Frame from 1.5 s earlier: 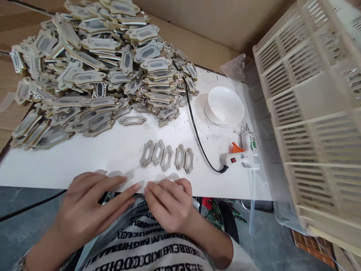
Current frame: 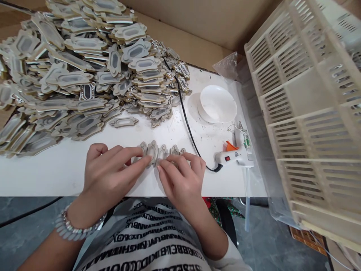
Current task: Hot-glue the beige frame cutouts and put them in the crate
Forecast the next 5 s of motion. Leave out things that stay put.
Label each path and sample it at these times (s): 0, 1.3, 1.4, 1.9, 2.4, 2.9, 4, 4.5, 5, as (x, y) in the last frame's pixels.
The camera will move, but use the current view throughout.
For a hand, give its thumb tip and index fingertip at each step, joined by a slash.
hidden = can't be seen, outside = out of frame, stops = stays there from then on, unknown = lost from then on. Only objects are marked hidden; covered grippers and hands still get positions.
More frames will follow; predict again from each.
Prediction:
left hand: (142, 155)/(150, 161) (100, 169)/(107, 157) (94, 174)/(101, 160) (102, 197)/(123, 191) (97, 188)/(106, 178) (103, 173)/(115, 166) (123, 165)/(139, 156) (154, 164)/(166, 151) (224, 156)/(237, 149)
right hand: (160, 164)/(160, 163) (149, 168)/(150, 156) (148, 168)/(150, 156) (162, 167)/(161, 156) (164, 171)/(161, 162) (167, 172)/(162, 164) (179, 173)/(172, 165) (254, 188)/(284, 184) (222, 210)/(217, 207)

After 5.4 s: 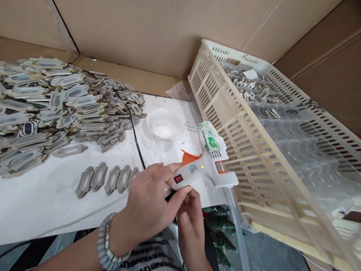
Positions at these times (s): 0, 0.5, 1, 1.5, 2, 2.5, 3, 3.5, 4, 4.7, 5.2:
white hot glue gun: (208, 162) (228, 165) (198, 139) (179, 133) (191, 147) (171, 163) (173, 164) (173, 163) (183, 155) (167, 171) (171, 170)
beige frame cutout: (134, 177) (134, 177) (139, 179) (147, 166) (122, 137) (113, 139) (113, 142) (115, 142) (111, 142) (103, 136) (100, 137)
left hand: (182, 182)/(180, 173) (146, 191)/(141, 177) (135, 186)/(133, 173) (148, 176)/(138, 144) (123, 142)/(124, 126) (112, 139)/(119, 123) (112, 141)/(119, 127) (114, 141)/(121, 128) (110, 139)/(113, 129) (103, 133)/(102, 125) (102, 136)/(98, 127)
right hand: (182, 214)/(178, 189) (205, 167)/(198, 156) (171, 148)/(177, 139) (147, 154)/(153, 154) (159, 155)/(162, 157) (160, 158)/(154, 160) (158, 162)/(151, 161) (158, 160)/(151, 161) (164, 156)/(160, 156) (154, 168)/(148, 169) (160, 169)/(154, 172)

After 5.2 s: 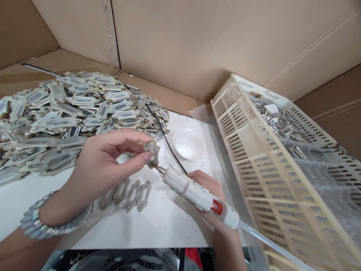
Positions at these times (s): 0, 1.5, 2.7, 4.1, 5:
white hot glue gun: (195, 194) (215, 170) (217, 168) (200, 178) (187, 185)
beige frame cutout: (121, 190) (121, 190) (135, 173) (150, 156) (149, 162)
right hand: (187, 192)/(182, 195) (198, 169)/(200, 179) (196, 169)/(196, 174) (188, 177)/(187, 184) (181, 186)/(175, 186)

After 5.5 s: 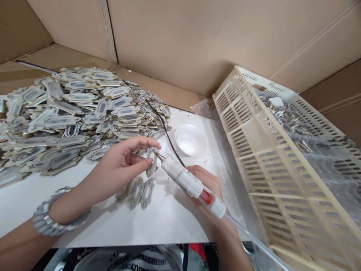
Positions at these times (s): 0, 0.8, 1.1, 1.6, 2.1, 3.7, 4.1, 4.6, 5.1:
white hot glue gun: (190, 182) (189, 185) (190, 185) (197, 179) (194, 189) (189, 189) (204, 171) (202, 171) (201, 170)
beige frame cutout: (151, 162) (150, 160) (150, 160) (150, 161) (147, 155) (147, 154) (106, 129) hidden hidden
left hand: (157, 157)/(158, 148) (156, 158)/(155, 146) (155, 158)/(152, 143) (155, 160)/(152, 142) (150, 152)/(146, 136) (147, 153)/(146, 134) (110, 128)/(104, 110) unknown
right hand: (184, 183)/(178, 184) (186, 183)/(180, 182) (186, 184)/(182, 183) (190, 178)/(185, 179) (186, 189)/(183, 192) (192, 189)/(187, 195) (195, 173)/(202, 184) (195, 173)/(196, 180) (194, 173)/(192, 175)

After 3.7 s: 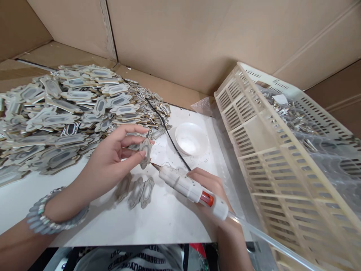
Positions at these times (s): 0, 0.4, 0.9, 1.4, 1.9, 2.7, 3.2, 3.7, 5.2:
white hot glue gun: (189, 188) (205, 170) (202, 170) (201, 169) (200, 169) (195, 188) (191, 187) (189, 188) (215, 176)
beige frame cutout: (146, 153) (104, 127) hidden hidden hidden hidden hidden hidden hidden
beige frame cutout: (123, 187) (123, 187) (123, 187) (123, 187) (125, 191) (148, 153) (143, 155) (142, 155) (171, 180)
left hand: (146, 152)/(145, 133) (108, 126)/(102, 108) unknown
right hand: (192, 189)/(187, 194) (196, 172)/(202, 184) (195, 172)/(196, 179) (194, 173)/(192, 175) (194, 173)/(192, 177) (184, 185)/(182, 183) (187, 186)/(181, 184) (188, 184)/(181, 184) (184, 181)/(186, 180)

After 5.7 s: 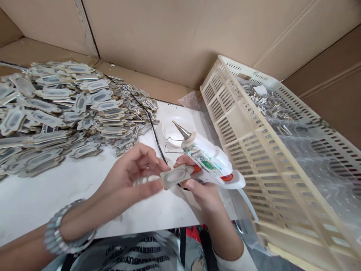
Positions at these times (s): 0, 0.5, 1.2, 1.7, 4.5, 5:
white hot glue gun: (209, 160) (200, 168) (190, 178) (187, 177) hidden hidden
beige frame cutout: (177, 176) (170, 184) (123, 141) (122, 147) hidden hidden
left hand: (170, 181)/(158, 170) (168, 176)/(178, 166) (134, 149)/(128, 123) (129, 152)/(130, 133) (115, 178)/(131, 171) (122, 181)/(136, 173)

